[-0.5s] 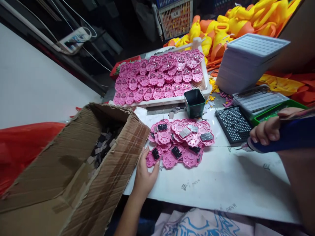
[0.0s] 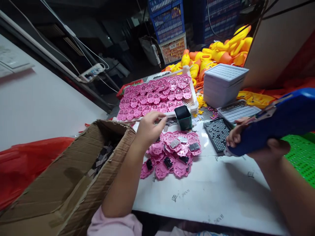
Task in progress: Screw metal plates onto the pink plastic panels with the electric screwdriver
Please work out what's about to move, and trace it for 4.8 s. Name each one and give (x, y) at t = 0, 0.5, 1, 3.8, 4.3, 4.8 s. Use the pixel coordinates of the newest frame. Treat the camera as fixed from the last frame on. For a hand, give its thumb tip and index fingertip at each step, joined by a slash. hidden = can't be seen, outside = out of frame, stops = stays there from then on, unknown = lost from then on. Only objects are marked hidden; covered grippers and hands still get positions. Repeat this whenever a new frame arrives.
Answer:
blue electric screwdriver: (273, 123) (287, 116) (287, 115) (292, 128) (286, 129) (284, 126)
left hand: (165, 119)/(165, 118) (184, 101)/(183, 98) (182, 106)/(183, 101) unknown
right hand: (273, 142)/(240, 122) (269, 133)/(244, 117) (268, 134)/(244, 124) (298, 125)/(268, 109) outside/(269, 114) (300, 125)/(270, 107)

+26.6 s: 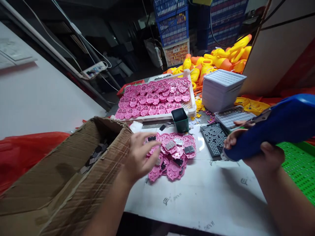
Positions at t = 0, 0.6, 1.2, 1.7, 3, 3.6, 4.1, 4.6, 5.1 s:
blue electric screwdriver: (273, 126) (282, 137) (278, 135) (285, 123) (276, 123) (272, 125) (258, 135) (255, 136) (248, 138)
pink plastic panel: hidden hidden hidden (194, 112) (214, 183) (214, 183) (214, 183) (219, 183) (218, 183)
small dark metal plate: hidden hidden hidden hidden hidden hidden (207, 166) (216, 180) (216, 181)
left hand: (156, 147)/(160, 143) (189, 96)/(185, 90) (189, 91)/(186, 86) (193, 140)/(200, 126) (167, 125)/(162, 125) (163, 120)/(160, 119) (209, 178)/(222, 173) (217, 190)/(221, 187) (219, 195)/(221, 191)
right hand: (262, 143)/(239, 125) (261, 149)/(249, 136) (262, 148)/(238, 134) (264, 135)/(248, 121) (264, 136)/(256, 120) (266, 136)/(255, 120) (262, 138)/(254, 120) (256, 137)/(247, 122) (255, 139)/(247, 123)

